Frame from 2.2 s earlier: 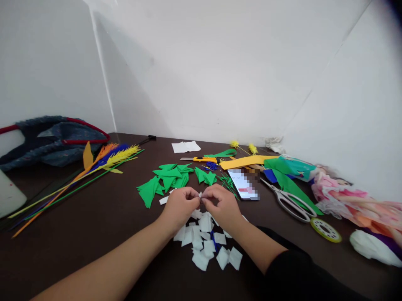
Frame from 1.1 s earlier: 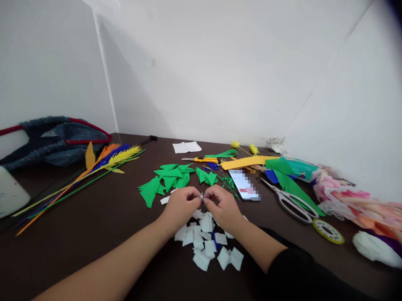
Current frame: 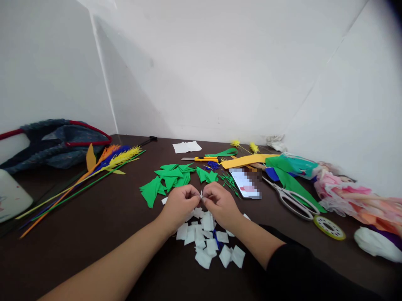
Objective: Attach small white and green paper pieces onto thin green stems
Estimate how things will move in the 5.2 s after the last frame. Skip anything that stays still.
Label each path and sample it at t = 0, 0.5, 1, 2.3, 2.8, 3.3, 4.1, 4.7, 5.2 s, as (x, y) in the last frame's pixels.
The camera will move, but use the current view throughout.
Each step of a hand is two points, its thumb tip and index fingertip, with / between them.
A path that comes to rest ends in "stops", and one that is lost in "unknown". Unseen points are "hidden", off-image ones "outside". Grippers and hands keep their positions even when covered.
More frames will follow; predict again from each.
thin white tissue piece: hidden hidden hidden (203, 205) (203, 205) (204, 206) (202, 194) stops
left hand: (199, 198)/(200, 201) (200, 200)/(203, 202) (203, 198)/(204, 200) (197, 195)/(198, 198) (196, 196)/(199, 194) (196, 196)/(199, 196) (203, 192)/(200, 197) (199, 188)/(195, 205) (201, 195)/(197, 211)
right hand: (206, 200)/(205, 202) (208, 198)/(208, 199) (208, 197)/(209, 197) (212, 191)/(212, 190) (208, 201)/(203, 201) (207, 204)/(205, 204) (203, 195)/(204, 195) (200, 197)/(194, 193) (203, 204)/(195, 192)

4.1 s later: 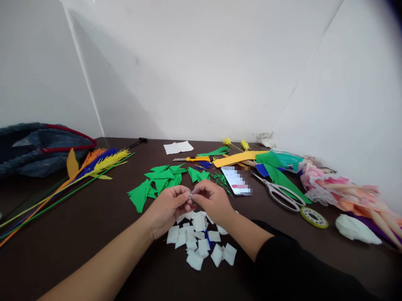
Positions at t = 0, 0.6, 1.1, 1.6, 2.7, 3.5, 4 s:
left hand: (193, 193)/(189, 198) (188, 189)/(184, 207) (191, 196)/(187, 213) unknown
right hand: (193, 196)/(194, 196) (189, 198)/(183, 195) (194, 205)/(185, 194) (196, 207)/(195, 212) (190, 198)/(182, 192) (189, 215)/(179, 211) (203, 191)/(206, 201)

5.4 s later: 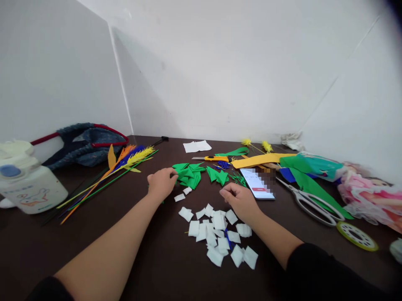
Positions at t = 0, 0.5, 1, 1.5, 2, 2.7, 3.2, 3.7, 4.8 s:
green paper triangle: hidden (212, 182) (218, 186) (216, 187) (217, 189) (215, 194) (216, 195) (215, 183) (208, 182)
left hand: (177, 176)/(177, 177) (209, 184)/(206, 187) (216, 193)/(216, 194) (216, 195)/(213, 201) (199, 190)/(196, 196) (215, 197)/(217, 183) (213, 195)/(207, 197) (214, 187)/(213, 191) (206, 182)/(200, 193)
right hand: (223, 191)/(224, 197) (218, 197)/(215, 195) (219, 195)/(218, 195) (217, 198)/(216, 201) (218, 191)/(223, 192) (221, 203)/(223, 202) (224, 198)/(225, 197) (230, 187)/(223, 184) (213, 195)/(210, 193)

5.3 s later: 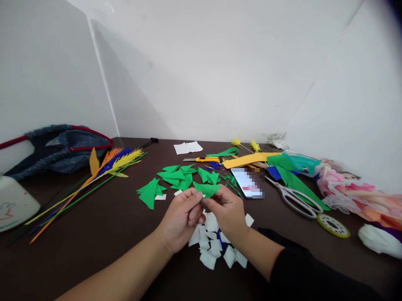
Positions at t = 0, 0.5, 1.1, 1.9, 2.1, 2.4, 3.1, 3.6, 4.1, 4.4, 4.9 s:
green paper triangle: (207, 190) (205, 194) (207, 199) (204, 196) (204, 195) (202, 200) (201, 204) (205, 205) (205, 197) (207, 198) (210, 198)
left hand: (202, 192)/(197, 203) (204, 198)/(203, 190) (208, 201)/(203, 204) (206, 201)/(200, 206) (208, 199)/(201, 201) (207, 205)/(205, 200) (206, 208)/(205, 207) (211, 209)/(208, 207) (209, 198)/(203, 195) (210, 204)/(210, 207) (205, 200)/(204, 206)
right hand: (204, 200)/(203, 195) (207, 202)/(210, 203) (214, 200)/(212, 202) (209, 201)/(205, 197) (211, 199)/(205, 199) (210, 204)/(207, 206) (205, 211)/(212, 207) (209, 212)/(216, 206) (213, 201)/(211, 200) (212, 205)/(210, 206) (218, 201)/(214, 190)

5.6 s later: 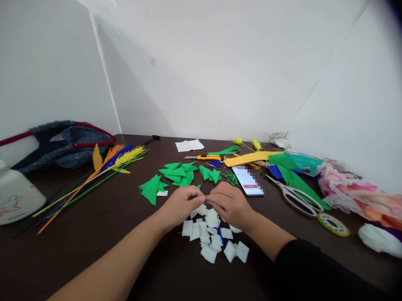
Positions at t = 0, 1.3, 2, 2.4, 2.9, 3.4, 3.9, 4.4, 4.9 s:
left hand: (204, 198)/(204, 205) (205, 205)/(199, 205) (212, 206)/(209, 206) (213, 203)/(212, 217) (203, 203)/(199, 203) (203, 198)/(204, 209) (204, 204)/(200, 203) (208, 202)/(206, 205) (208, 203)/(205, 205)
right hand: (212, 202)/(204, 202) (210, 202)/(209, 198) (210, 201)/(211, 203) (211, 205)/(208, 208) (207, 202)/(205, 200) (207, 200)/(205, 203) (208, 199)/(206, 200) (212, 199)/(210, 201) (214, 195)/(214, 200)

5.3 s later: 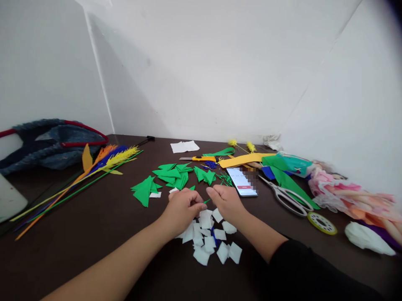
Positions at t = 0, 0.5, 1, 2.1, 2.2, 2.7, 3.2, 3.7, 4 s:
green paper triangle: (206, 201) (201, 199) (200, 202) (207, 205) (206, 203) (209, 201) (202, 201) (203, 199) (201, 193)
left hand: (205, 206)/(201, 211) (200, 202)/(196, 210) (198, 205)/(193, 210) (206, 206)/(201, 217) (207, 205)/(201, 218) (209, 204)/(208, 217) (200, 202)/(197, 210) (203, 202)/(200, 207) (200, 198)/(199, 209)
right hand: (208, 188)/(218, 203) (203, 194)/(201, 195) (201, 193)/(208, 201) (206, 201)/(203, 197) (206, 201)/(206, 201) (210, 193)/(204, 195) (203, 192)/(206, 199) (202, 190)/(211, 199) (205, 188)/(199, 192)

